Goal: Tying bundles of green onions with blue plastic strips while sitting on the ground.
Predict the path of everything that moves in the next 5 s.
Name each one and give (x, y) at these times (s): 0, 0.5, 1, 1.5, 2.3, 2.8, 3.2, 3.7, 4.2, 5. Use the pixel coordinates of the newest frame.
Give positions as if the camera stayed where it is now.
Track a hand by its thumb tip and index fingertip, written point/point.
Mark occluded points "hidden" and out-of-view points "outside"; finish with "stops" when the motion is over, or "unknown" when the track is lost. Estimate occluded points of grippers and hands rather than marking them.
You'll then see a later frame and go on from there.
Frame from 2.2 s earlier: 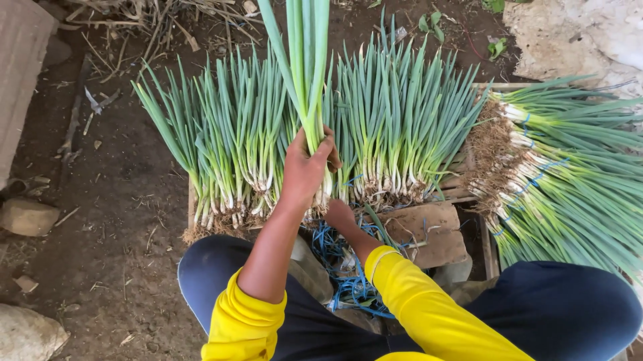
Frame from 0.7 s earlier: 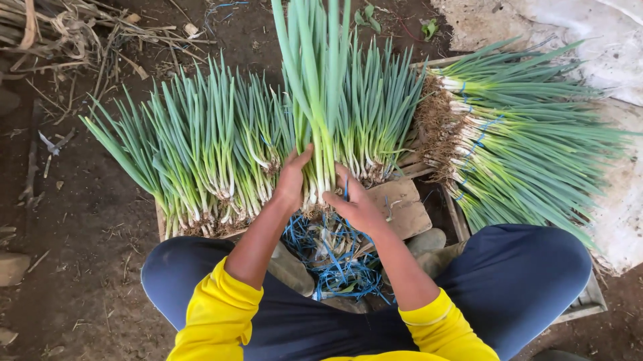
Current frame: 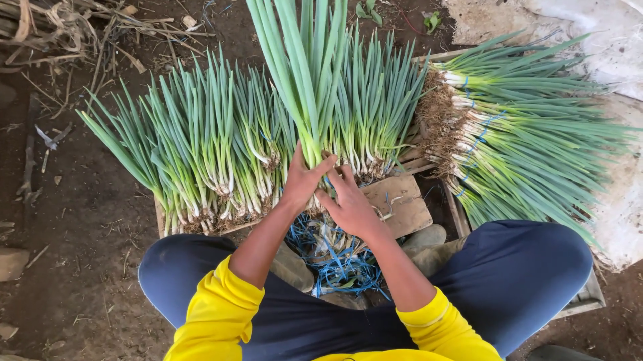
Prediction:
bunch of green onions: (306, 100) (373, 117) (357, 123) (258, 108) (259, 104) (254, 105) (256, 105) (250, 107) (252, 108) (204, 114)
blue plastic strip: (352, 198) (359, 211) (358, 214) hidden hidden (374, 221) (353, 221) hidden hidden hidden
left hand: (344, 154)/(304, 139) (346, 193)/(333, 160) (339, 186)/(330, 173) (290, 135)/(263, 132) (289, 139)/(284, 130) (286, 137)/(281, 131) (286, 136)/(279, 124) (283, 139)/(277, 129) (288, 142)/(282, 136) (240, 128)/(238, 121)
right hand: (319, 186)/(323, 158) (333, 175)/(346, 157) (362, 153)/(354, 152) (309, 196)/(311, 196) (312, 189)/(323, 189) (350, 159)/(351, 158) (316, 176)/(317, 174) (297, 190)/(300, 184) (282, 183)/(286, 170) (289, 197)/(292, 191)

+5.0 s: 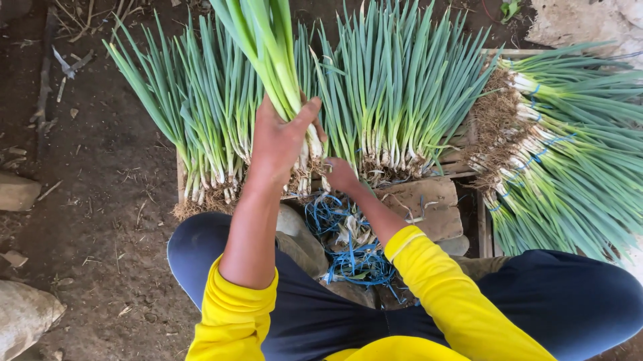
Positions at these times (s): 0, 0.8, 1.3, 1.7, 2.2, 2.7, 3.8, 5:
bunch of green onions: (274, 75) (285, 44) (293, 47) (322, 77) (392, 103) (384, 107) (342, 82) (385, 102)
blue plastic strip: hidden hidden hidden (418, 271) (402, 235) (387, 203) (415, 256) (388, 197)
left hand: (312, 101)/(309, 91) (325, 89)/(322, 91) (331, 101)/(323, 93) (347, 133)/(337, 130) (407, 160)/(365, 155) (402, 184)/(364, 155) (381, 148)/(356, 133) (409, 186)/(371, 154)
right hand: (320, 174)/(323, 167) (303, 169)/(306, 167) (314, 174)/(328, 171) (378, 188)/(368, 196) (393, 195)/(402, 185) (378, 204)/(392, 185) (432, 175)/(439, 172) (383, 199)/(391, 174)

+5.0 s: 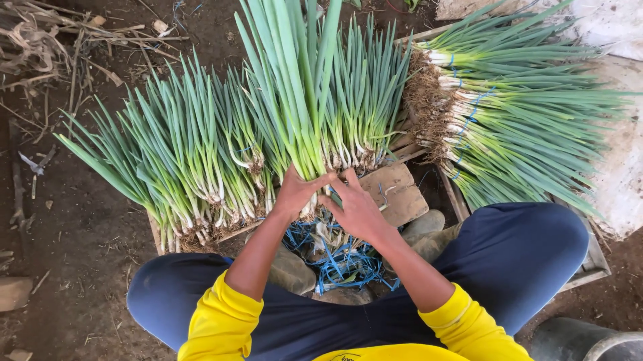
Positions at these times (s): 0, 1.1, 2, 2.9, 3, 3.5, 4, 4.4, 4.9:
bunch of green onions: (297, 110) (295, 116) (296, 111) (392, 123) (406, 121) (387, 122) (336, 114) (337, 118) (375, 119)
blue plastic strip: (329, 191) (367, 186) (347, 196) (360, 219) (361, 215) (359, 223) (360, 214) (359, 213) (364, 230)
left hand: (344, 176)/(311, 159) (289, 158)/(303, 167) (336, 165)/(297, 158) (351, 215)/(341, 188) (345, 208)/(333, 185) (345, 210)/(331, 196) (332, 192)/(321, 184) (334, 189)/(331, 200) (344, 196)/(326, 179)
right hand: (324, 194)/(325, 170) (350, 178)/(350, 154) (330, 190)/(331, 176) (341, 167)/(355, 161) (347, 161)/(360, 160) (336, 176)/(357, 155) (356, 164)/(349, 159) (345, 178)/(339, 173) (344, 178)/(339, 169)

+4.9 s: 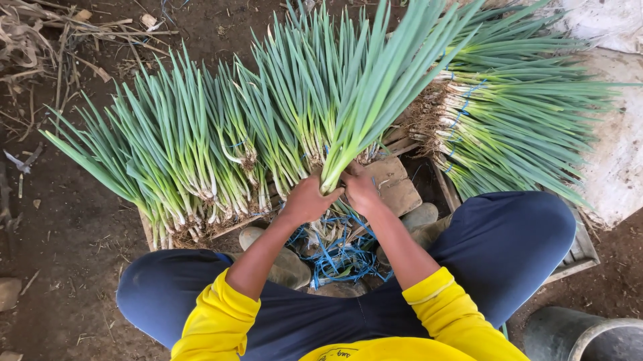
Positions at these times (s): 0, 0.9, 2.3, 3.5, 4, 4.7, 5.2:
bunch of green onions: (370, 110) (385, 106) (394, 113) (339, 100) (338, 113) (341, 117) (340, 121)
blue plastic strip: (360, 223) (360, 221) (359, 221) (360, 217) (353, 169) (342, 179) (335, 182)
left hand: (340, 188)/(321, 172) (346, 201)/(331, 150) (343, 205)/(337, 164) (332, 169)/(326, 186) (340, 167)/(331, 178) (328, 173)/(329, 186) (327, 180)/(330, 192)
right hand: (339, 171)/(334, 162) (340, 171)/(340, 155) (345, 180)/(352, 153) (348, 175)/(351, 168) (348, 170)/(349, 163) (338, 182)/(342, 173) (337, 186)/(338, 181)

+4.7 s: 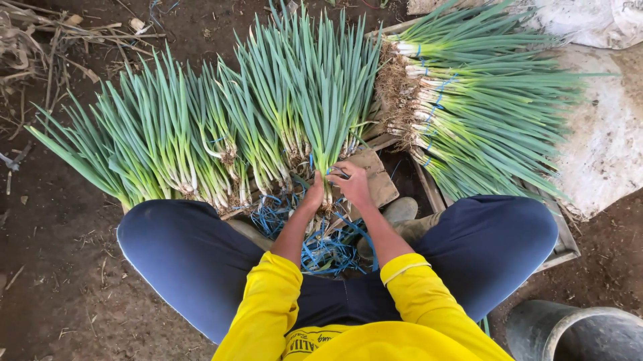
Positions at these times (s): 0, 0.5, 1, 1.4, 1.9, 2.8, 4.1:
left hand: (318, 170)/(320, 185) (317, 177)/(320, 190) (316, 177)/(314, 175) (320, 181)/(319, 179) (323, 181)/(322, 177) (326, 180)/(327, 180) (327, 182)/(332, 172)
right hand: (327, 175)/(331, 166) (326, 180)/(328, 175) (324, 179)/(332, 169) (326, 184)/(332, 174) (329, 181)/(345, 165) (334, 181)/(338, 175) (335, 179)/(331, 176)

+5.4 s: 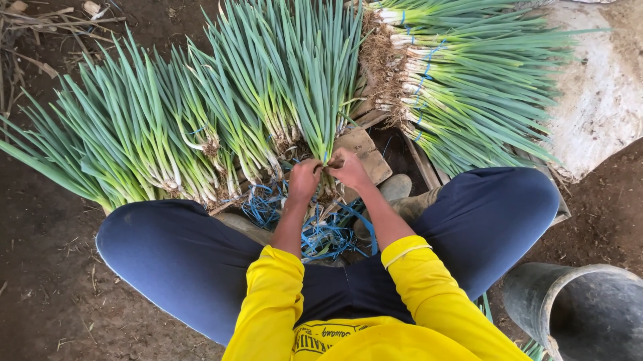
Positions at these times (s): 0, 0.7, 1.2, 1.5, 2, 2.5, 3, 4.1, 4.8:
left hand: (320, 165)/(321, 162) (313, 170)/(316, 167) (315, 167)/(319, 164) (314, 164)/(320, 163) (316, 165)/(320, 164) (320, 166)/(323, 164) (319, 171)/(322, 170) (315, 178)/(315, 179) (318, 180)/(317, 180)

